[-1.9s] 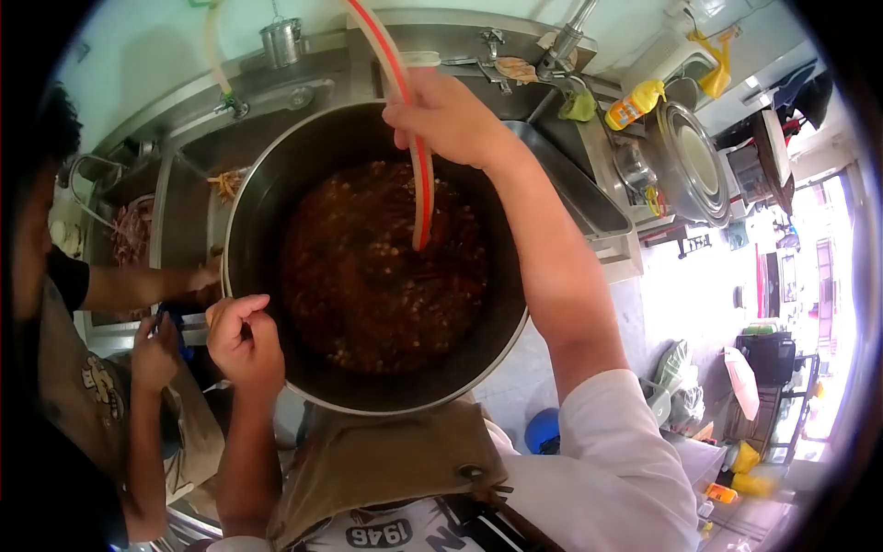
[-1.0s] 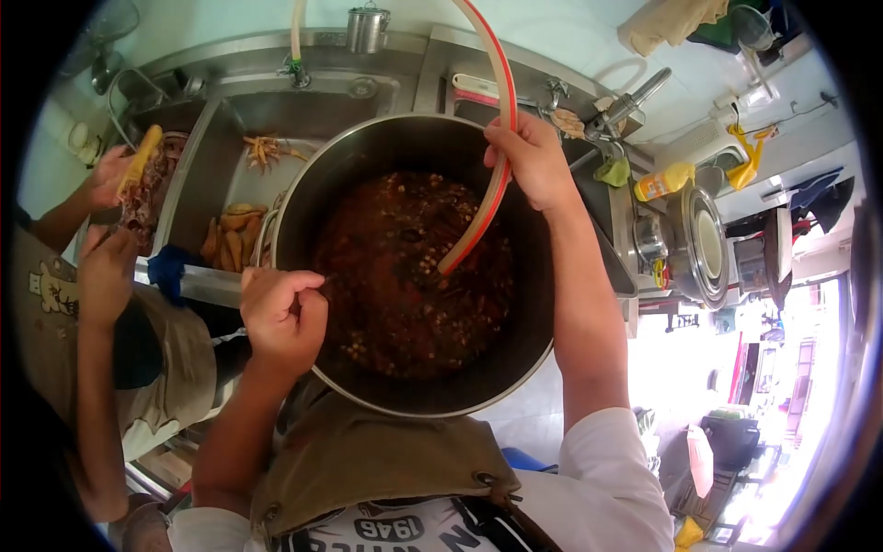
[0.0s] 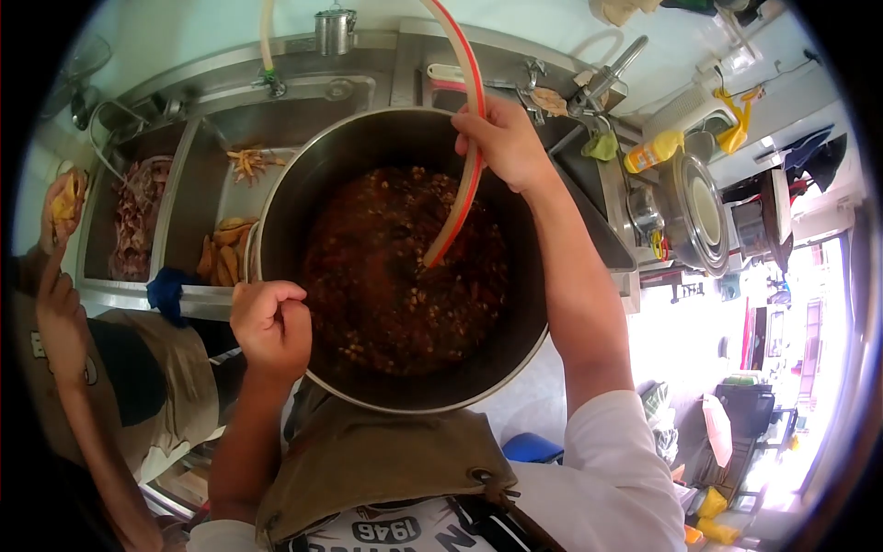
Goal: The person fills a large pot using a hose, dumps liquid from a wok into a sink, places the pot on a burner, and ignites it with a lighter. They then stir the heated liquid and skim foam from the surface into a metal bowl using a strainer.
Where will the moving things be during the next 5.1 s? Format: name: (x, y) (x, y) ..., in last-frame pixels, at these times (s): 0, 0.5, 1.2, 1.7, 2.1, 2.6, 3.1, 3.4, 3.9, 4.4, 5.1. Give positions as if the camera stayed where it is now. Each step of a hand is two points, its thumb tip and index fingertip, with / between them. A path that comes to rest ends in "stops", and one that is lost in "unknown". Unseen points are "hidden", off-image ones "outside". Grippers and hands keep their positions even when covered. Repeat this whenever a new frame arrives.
translucent hose with red stripe: (472, 76) (474, 80) (499, 56) (476, 48) (448, 22) (400, 10) (416, 16) (440, 17) (488, 48) (490, 52) (477, 42)
left hand: (288, 300)/(299, 298) (289, 299)/(300, 295) (287, 297)/(299, 294) (264, 255)/(235, 229) (267, 268)/(242, 249) (248, 272)/(239, 250) (232, 279)/(233, 274) (256, 284)/(255, 278) (230, 266)/(261, 267) (249, 293)/(246, 286) (239, 145)/(257, 165)
right hand: (458, 119)/(461, 127) (459, 121)/(463, 129) (521, 142)/(528, 140) (512, 157)/(516, 149) (504, 138)/(506, 134) (506, 137)/(501, 131) (501, 145)/(502, 138) (504, 147)/(508, 141) (510, 146)/(519, 152) (508, 147)/(516, 150) (509, 144)/(514, 145)

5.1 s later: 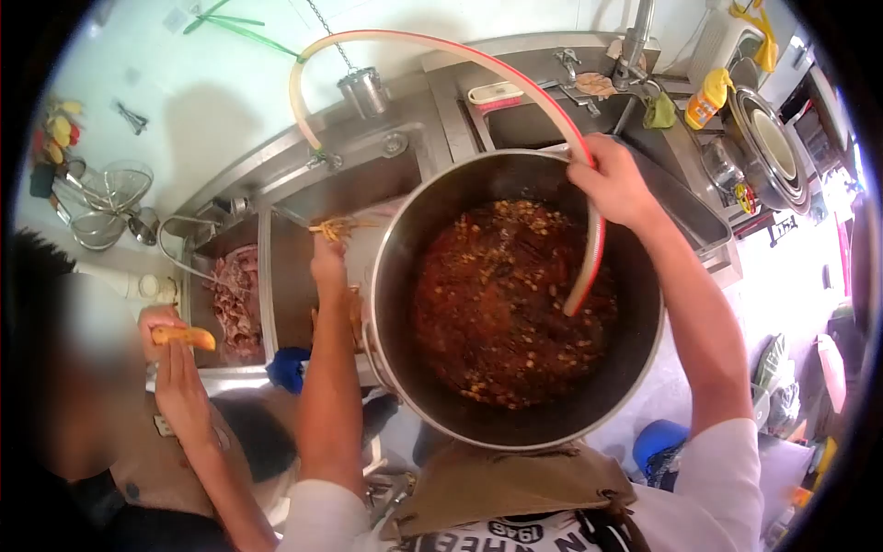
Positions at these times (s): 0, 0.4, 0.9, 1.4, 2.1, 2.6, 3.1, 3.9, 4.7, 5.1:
translucent hose with red stripe: (504, 72) (540, 110) (556, 128) (542, 117) (539, 100) (550, 109) (553, 109) (562, 118) (507, 80) (452, 52)
left hand: (318, 235)/(343, 245) (306, 154)/(310, 158) (302, 145)/(305, 144) (302, 142)/(310, 141) (302, 144)/(310, 145) (301, 144)/(309, 144) (304, 140)/(312, 142) (308, 145)/(314, 146) (297, 160)/(298, 160) (389, 259)/(388, 245)

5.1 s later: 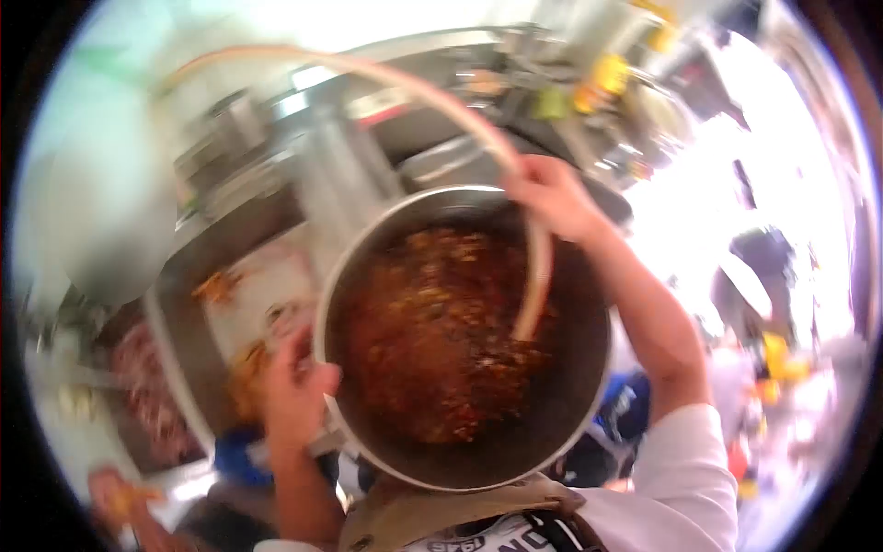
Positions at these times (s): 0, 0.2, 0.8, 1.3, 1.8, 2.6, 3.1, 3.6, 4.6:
large steel pot of chili broth: (464, 337) (464, 337) (461, 333) (464, 337) (453, 332) (460, 341) (470, 347) (475, 370) (498, 490)
translucent hose with red stripe: (421, 88) (329, 139) (405, 14) (247, 87) stops
left hand: (335, 355)/(318, 329) (373, 416)/(319, 384) (356, 423)/(327, 401) (363, 422)/(330, 402) (347, 443)/(346, 421) (420, 509)/(392, 476) (475, 524)/(473, 503) (476, 537)/(468, 514) outside
right hand: (511, 187)/(515, 192) (504, 185)/(500, 188) (475, 92)/(481, 92) (529, 176)/(525, 186) (585, 233)/(558, 235) (546, 257)/(517, 248) (529, 213)/(506, 226) (531, 249)/(509, 244) (503, 438)/(481, 419)

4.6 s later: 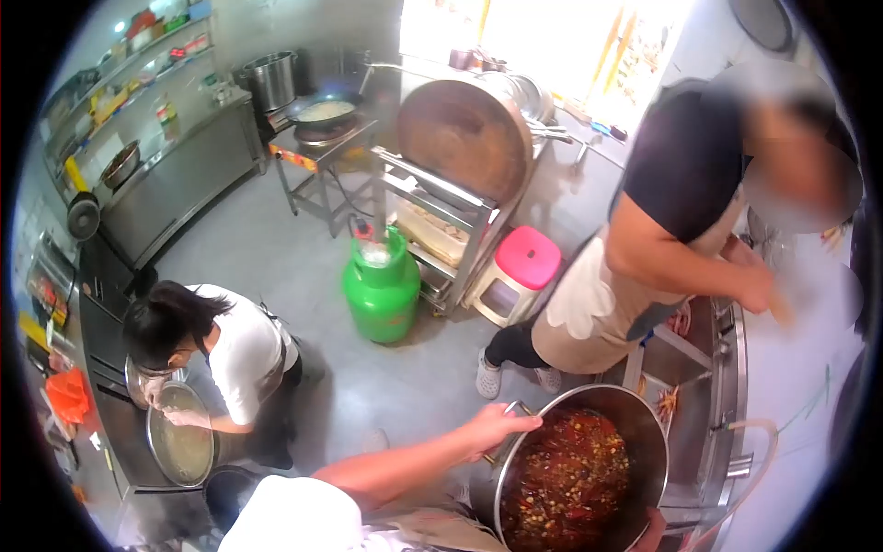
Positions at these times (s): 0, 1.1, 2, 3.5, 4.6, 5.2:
large steel pot of chili broth: (577, 473) (278, 160) (208, 119) (187, 94) hidden hidden
left hand: (537, 418)/(519, 426) (196, 178)/(206, 185) (162, 139)/(171, 142) (161, 101)/(165, 108) (230, 60)/(232, 64) (350, 83)/(357, 82)
right hand: (653, 505)/(640, 502) (356, 124)/(353, 134) (245, 92)/(245, 103) (210, 76)/(210, 85) (280, 120)/(277, 120) (304, 115)/(303, 116)

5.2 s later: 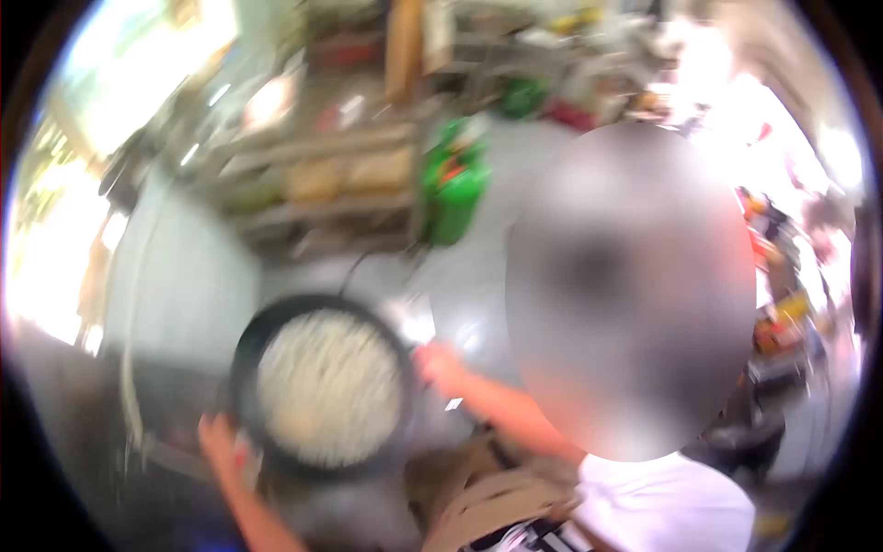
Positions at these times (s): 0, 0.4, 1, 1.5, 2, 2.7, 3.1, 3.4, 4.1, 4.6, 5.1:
black two-handled wok: (326, 386) (322, 391) (372, 362) (526, 212) (576, 81) (548, 37) (547, 29) (549, 31) (558, 27) (551, 21) outside
left hand: (229, 430)/(216, 420) (211, 390)/(219, 404) (230, 397)/(243, 407) (375, 236)/(388, 249) (496, 51)/(496, 55) (505, 20)/(504, 23) (508, 17)/(507, 19) (510, 19)/(508, 21) (510, 22)/(512, 26) (506, 46)/(506, 46) (515, 46)/(518, 44)
right hand: (419, 357)/(418, 363) (416, 346)/(413, 360) (472, 281)/(482, 291) (603, 140)/(602, 148) (615, 72)/(613, 74) (589, 42)/(587, 43) (593, 41)/(589, 43) (600, 45)/(596, 46) (595, 31)/(597, 32) (582, 12)/(580, 15) outside

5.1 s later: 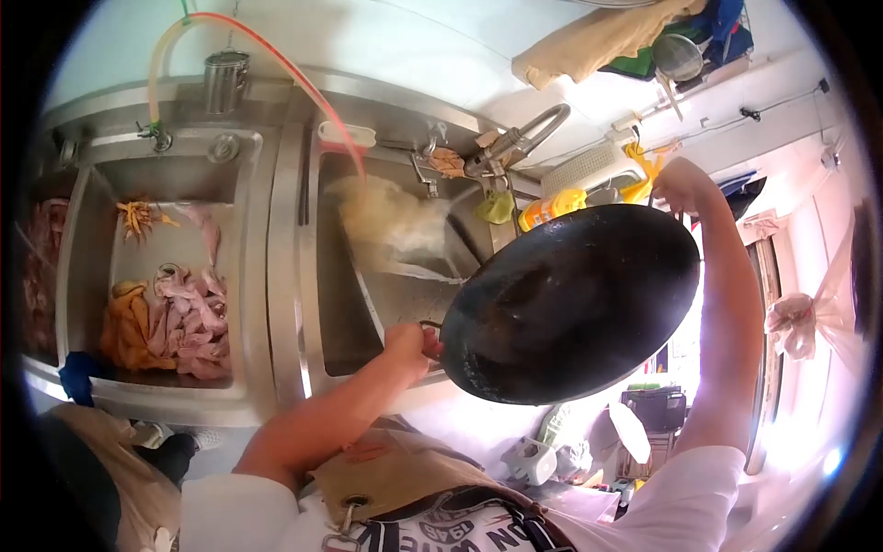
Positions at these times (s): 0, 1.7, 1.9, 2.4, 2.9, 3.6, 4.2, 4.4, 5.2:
black two-handled wok: (570, 304) (502, 374) (484, 422) hidden hidden hidden hidden hidden hidden
left hand: (419, 329)/(428, 325) outside/(334, 551) unknown
right hand: (661, 196)/(659, 196) (509, 244)/(514, 236) unknown

